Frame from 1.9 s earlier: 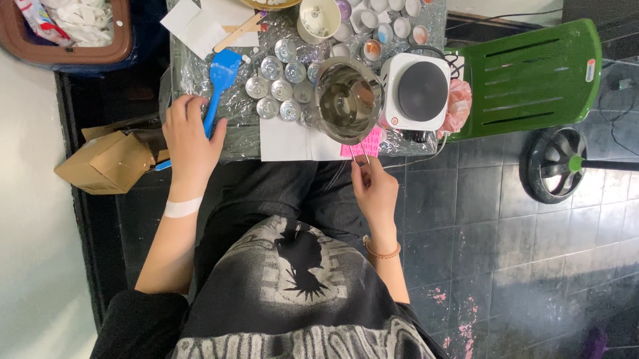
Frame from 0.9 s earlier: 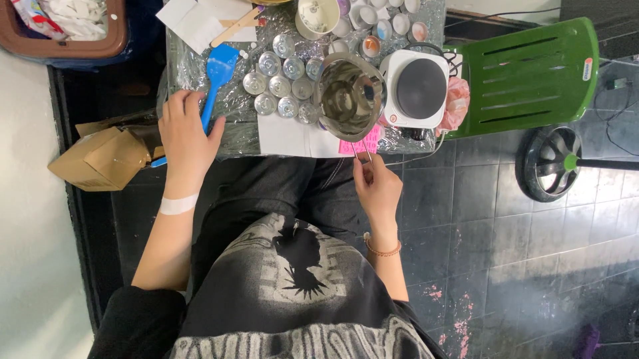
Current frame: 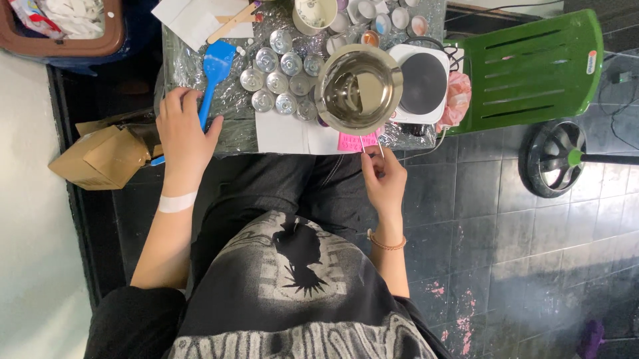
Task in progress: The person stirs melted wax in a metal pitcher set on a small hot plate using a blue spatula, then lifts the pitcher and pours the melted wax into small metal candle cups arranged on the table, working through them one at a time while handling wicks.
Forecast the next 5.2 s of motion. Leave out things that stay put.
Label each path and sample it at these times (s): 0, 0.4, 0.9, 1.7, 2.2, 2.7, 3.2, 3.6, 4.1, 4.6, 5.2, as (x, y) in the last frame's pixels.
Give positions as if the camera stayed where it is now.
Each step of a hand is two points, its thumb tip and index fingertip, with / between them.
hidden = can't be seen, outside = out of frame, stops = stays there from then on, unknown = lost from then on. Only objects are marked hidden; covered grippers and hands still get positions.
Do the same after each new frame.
steel melting pitcher with wire handle: (357, 90) (398, 79) (418, 76) (336, 83) (322, 84) (323, 81) (374, 70) (410, 78) (407, 74) (398, 73) (372, 71)
left hand: (220, 119)/(200, 95) (220, 117)/(200, 94) (220, 117)/(201, 92) (219, 117)/(200, 96) (194, 108)/(198, 98) (196, 108)/(196, 99) (312, 164)/(315, 161) (396, 157)/(411, 157) (396, 152)/(414, 137) (400, 146)/(412, 134) (397, 132)/(408, 136)
right hand: (364, 155)/(367, 153) (397, 149)/(394, 147) (407, 143)/(405, 140) (346, 151)/(352, 149) (336, 151)/(340, 143) (338, 148)/(340, 143) (389, 141)/(381, 140) (395, 150)/(389, 142) (390, 148)/(386, 145) (385, 148)/(381, 146) (367, 149)/(362, 145)

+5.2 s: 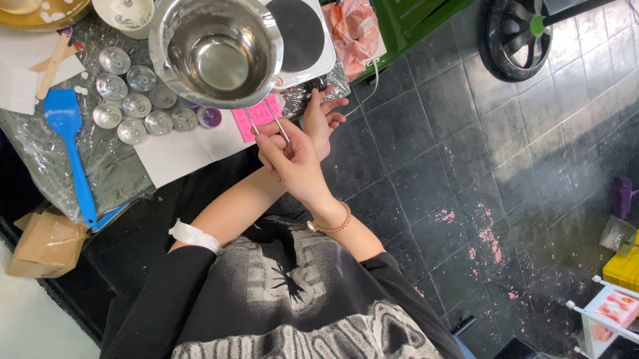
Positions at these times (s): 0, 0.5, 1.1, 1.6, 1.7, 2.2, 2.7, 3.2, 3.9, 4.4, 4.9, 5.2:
steel melting pitcher with wire handle: (217, 52) (216, 52) (237, 50) (231, 69) (231, 73) (211, 89) (197, 93) (199, 94) (202, 92) (192, 77) (168, 80) (163, 79)
left hand: (316, 91)/(332, 89) (322, 88)/(330, 95) (315, 137)/(328, 137) (167, 178)/(157, 173) (171, 175)/(157, 174) (179, 175)/(163, 176) (182, 176)/(164, 177) stops
right hand: (261, 138)/(256, 136) (260, 138)/(255, 137) (276, 131)/(276, 130) (276, 140)/(276, 136) (277, 141)/(277, 138) (267, 150)/(269, 144) (257, 152)/(255, 141) (260, 150)/(258, 141) (264, 147)/(262, 137) (253, 138)/(255, 128) (235, 137)/(231, 129) (234, 136)/(231, 129)

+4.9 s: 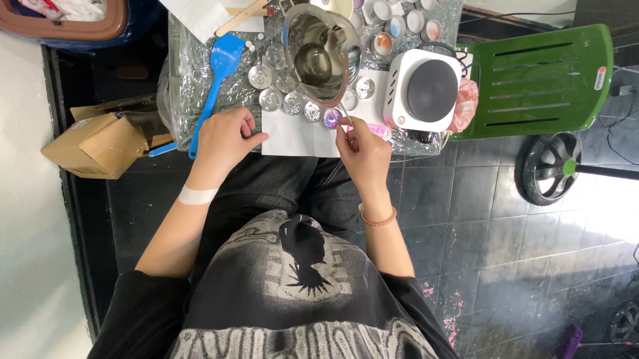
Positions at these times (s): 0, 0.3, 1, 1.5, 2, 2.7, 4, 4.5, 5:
steel melting pitcher with wire handle: (321, 57) (320, 55) (320, 58) (359, 53) (430, 64) (423, 66) (417, 66) (406, 64) (396, 69)
right hand: (338, 128)/(342, 120) (341, 127)/(345, 120) (339, 128)/(343, 122) (375, 126)/(376, 121) (426, 132)/(430, 129) (424, 135)/(430, 131) (420, 134)/(427, 130) (408, 134)/(414, 128) (403, 134)/(409, 129)

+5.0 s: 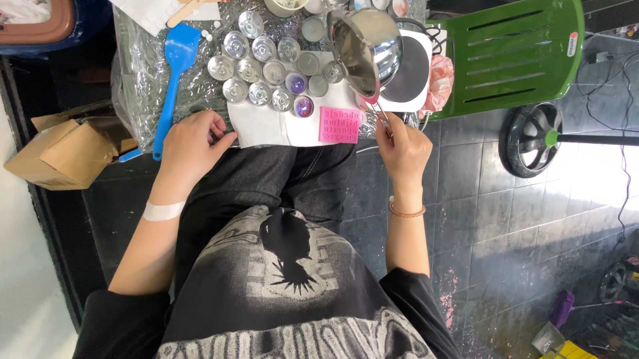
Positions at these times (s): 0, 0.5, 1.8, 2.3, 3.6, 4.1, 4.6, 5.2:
steel melting pitcher with wire handle: (366, 54) (380, 49) (408, 55) (406, 54) outside outside outside outside
blue spatula: (174, 83) (174, 83) (174, 83) (179, 80) outside outside outside outside
left hand: (233, 137)/(218, 131) (231, 136)/(219, 129) (212, 121)/(205, 120) (179, 114)/(163, 109) (13, 30)/outside outside outside outside
right hand: (380, 121)/(385, 114) (389, 120)/(395, 113) (390, 134)/(396, 128) (388, 131)/(394, 125) (229, 38)/(232, 27) outside outside outside

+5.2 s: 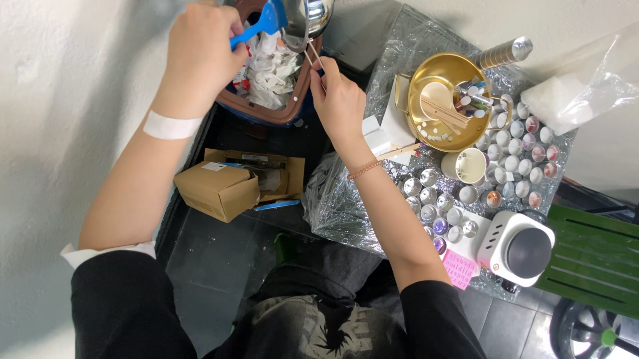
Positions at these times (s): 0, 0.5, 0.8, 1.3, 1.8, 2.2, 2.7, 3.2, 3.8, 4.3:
steel melting pitcher with wire handle: (306, 19) (307, 18) (311, 16) (338, 6) (411, 124) (516, 233) (540, 259) (545, 260) (558, 270) (534, 229)
blue spatula: (255, 30) (249, 26) (258, 28) (245, 13) (354, 108) (480, 224) (519, 249) (505, 231) (457, 182) (339, 148)
left hand: (237, 45)/(236, 36) (228, 45)/(226, 36) (242, 47)/(240, 36) (230, 44)/(226, 30) (324, 137)/(323, 122) (444, 236)/(450, 224) (484, 261)/(496, 248) (473, 242)/(478, 229) (426, 204)/(433, 191) (319, 176)/(320, 164)
right hand: (311, 71)/(318, 68) (318, 71)/(323, 68) (320, 72)/(326, 66) (348, 56)/(350, 57) (414, 201)/(412, 196) (490, 297)/(491, 293) (508, 310)/(508, 307) (510, 307)/(509, 302) (515, 313)/(517, 311) (496, 279)/(501, 277)

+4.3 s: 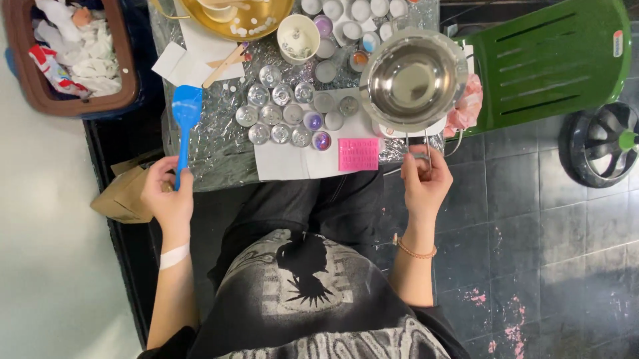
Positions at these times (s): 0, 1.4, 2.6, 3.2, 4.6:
steel melting pitcher with wire handle: (413, 82) (308, 109) (305, 111) (368, 85) (436, 83)
blue spatula: (185, 132) (213, 123) (207, 126) stops
left hand: (187, 170)/(178, 159) (210, 160)/(198, 152) (206, 140)/(196, 134) (181, 121)/(173, 115) (164, 51)/(162, 47)
right hand: (407, 155)/(411, 150) (341, 163)/(344, 158) (342, 165)/(346, 161) (392, 149)/(391, 142) (434, 147)/(431, 143)

